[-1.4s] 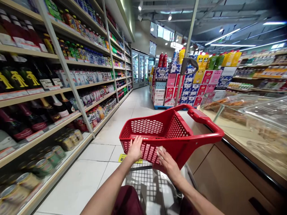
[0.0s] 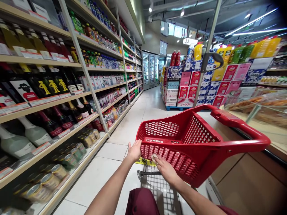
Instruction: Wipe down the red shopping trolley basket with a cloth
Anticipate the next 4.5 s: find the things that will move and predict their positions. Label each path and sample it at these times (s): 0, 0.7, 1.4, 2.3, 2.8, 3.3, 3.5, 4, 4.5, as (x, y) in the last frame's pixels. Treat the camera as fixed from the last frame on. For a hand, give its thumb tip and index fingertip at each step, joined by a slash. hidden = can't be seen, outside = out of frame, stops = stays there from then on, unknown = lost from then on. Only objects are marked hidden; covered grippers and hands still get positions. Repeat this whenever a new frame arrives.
small white cloth: (154, 158) (172, 155) (191, 154) (207, 136) (215, 127) (204, 127) (246, 121) (218, 130) (231, 141)
red shopping trolley: (184, 145) (182, 142) (180, 139) (177, 136) (177, 135) (176, 134) (177, 133) (179, 136) (181, 136)
left hand: (139, 149)/(142, 140) (157, 150)/(161, 138) (168, 150)/(171, 136) (175, 151)/(178, 135) (175, 150)/(179, 135) (175, 148)/(179, 134) (176, 149)/(179, 134) (178, 152)/(181, 136) (179, 152)/(183, 136)
right hand: (158, 159)/(152, 156) (176, 156)/(170, 152) (196, 158)/(188, 151) (209, 148)/(202, 141) (213, 135)/(205, 129) (218, 133)/(208, 128) (236, 131)/(224, 123) (236, 139)/(225, 130) (231, 154)/(222, 144)

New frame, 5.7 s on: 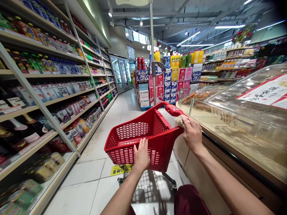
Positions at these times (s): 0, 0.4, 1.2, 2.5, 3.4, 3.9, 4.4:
small white cloth: (180, 121) (177, 124) (181, 122) (171, 127) (158, 134) (161, 135) (145, 138)
left hand: (145, 157)/(148, 140) (144, 157)/(148, 140) (144, 157)/(148, 140) (145, 158)/(148, 140) (147, 154)/(148, 139) (162, 137)/(160, 131) (143, 146)/(145, 136)
right hand: (182, 131)/(178, 124) (179, 130)/(173, 125) (182, 129)/(176, 123) (173, 133)/(168, 126) (166, 135)/(161, 128) (169, 137)/(160, 131) (166, 136)/(161, 130)

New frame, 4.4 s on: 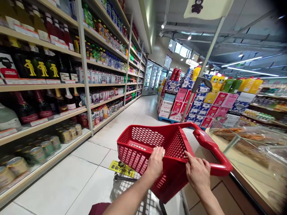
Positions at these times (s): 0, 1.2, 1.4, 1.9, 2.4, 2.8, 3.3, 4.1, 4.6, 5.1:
small white cloth: (161, 150) (129, 143) (129, 143) (137, 149) (128, 146) (135, 149) (144, 151) (146, 151) (134, 147) (151, 152)
red shopping trolley: (162, 155) (166, 160) (166, 158) (165, 159) (166, 159) (165, 158) (166, 158) (166, 158) (162, 158) (164, 156)
left hand: (156, 158)/(161, 148) (129, 150)/(136, 143) (129, 151)/(136, 145) (132, 153)/(139, 144) (127, 150)/(132, 145) (133, 149)/(137, 145) (136, 152)/(142, 146) (138, 152)/(145, 147) (137, 150)/(143, 145) (145, 155)/(152, 149)
right hand: (189, 162)/(185, 151) (192, 169)/(189, 162) (193, 169)/(190, 163) (195, 168)/(191, 163) (196, 168)/(193, 164) (195, 169)/(192, 164) (197, 168)/(194, 163) (199, 168)/(194, 163) (199, 165)/(192, 162) (202, 166)/(194, 161)

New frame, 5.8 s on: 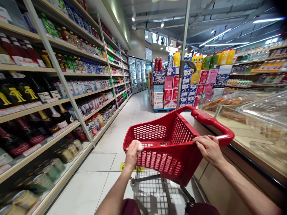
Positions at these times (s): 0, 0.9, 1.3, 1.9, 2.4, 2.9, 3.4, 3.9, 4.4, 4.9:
small white cloth: (139, 147) (140, 154) (161, 164) (151, 183) (136, 181) (129, 177) (131, 165) (140, 152) (148, 159) (166, 169)
red shopping trolley: (166, 145) (171, 152) (173, 159) (173, 159) (173, 159) (173, 159) (170, 156) (170, 153) (171, 152) (168, 152)
left hand: (141, 149)/(144, 142) (140, 158)/(145, 149) (158, 163)/(158, 154) (149, 185)/(149, 175) (137, 183)/(135, 174) (132, 171)/(133, 170) (126, 172)/(125, 171) (128, 171)/(129, 165) (134, 170)/(136, 164) (147, 172)/(150, 164)
right hand: (197, 142)/(192, 143) (210, 149)/(204, 150) (175, 176)/(172, 160) (154, 175)/(151, 171) (135, 186)/(137, 171) (131, 185)/(130, 169) (129, 171)/(126, 169) (142, 167)/(136, 162) (149, 171)/(143, 165) (167, 174)/(160, 168)

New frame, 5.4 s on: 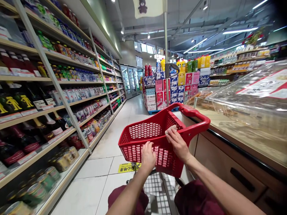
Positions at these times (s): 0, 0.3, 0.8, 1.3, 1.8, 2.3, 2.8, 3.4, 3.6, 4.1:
small white cloth: (172, 130) (178, 134) (199, 129) (187, 143) (168, 134) (154, 152) (127, 153) (136, 159) (143, 142) (156, 145)
left hand: (153, 154)/(154, 145) (162, 156)/(163, 144) (159, 152)/(160, 139) (154, 158)/(154, 144) (149, 160)/(150, 146) (139, 163)/(139, 148) (122, 166)/(120, 153) (124, 164)/(124, 150) (130, 161)/(130, 148) (145, 159)/(146, 144)
right hand: (172, 149)/(165, 143) (182, 148)/(175, 141) (202, 142)/(195, 134) (191, 146)/(184, 139) (173, 149)/(166, 143) (154, 158)/(147, 153) (131, 161)/(125, 158) (137, 160)/(131, 158) (147, 156)/(139, 152) (158, 154)/(152, 148)

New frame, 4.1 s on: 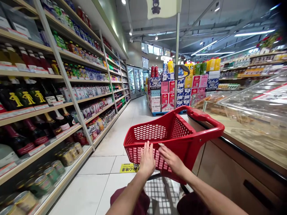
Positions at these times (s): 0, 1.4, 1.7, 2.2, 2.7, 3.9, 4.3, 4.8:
small white cloth: (161, 146) (192, 132) (204, 128) (173, 139) (164, 141) (128, 150) (144, 146) (161, 141)
red shopping trolley: (165, 145) (162, 148) (162, 149) (161, 150) (162, 151) (165, 150) (164, 150) (163, 146)
left hand: (150, 158)/(151, 143) (153, 163)/(155, 146) (153, 166)/(153, 146) (152, 165)/(151, 147) (135, 168)/(134, 151) (120, 171)/(120, 155) (125, 168)/(124, 151) (141, 164)/(141, 148)
right hand: (164, 154)/(157, 148) (199, 138)/(190, 131) (199, 138)/(192, 129) (181, 144)/(173, 138) (163, 149)/(156, 142) (127, 156)/(123, 151) (144, 152)/(138, 147) (160, 148)/(154, 141)

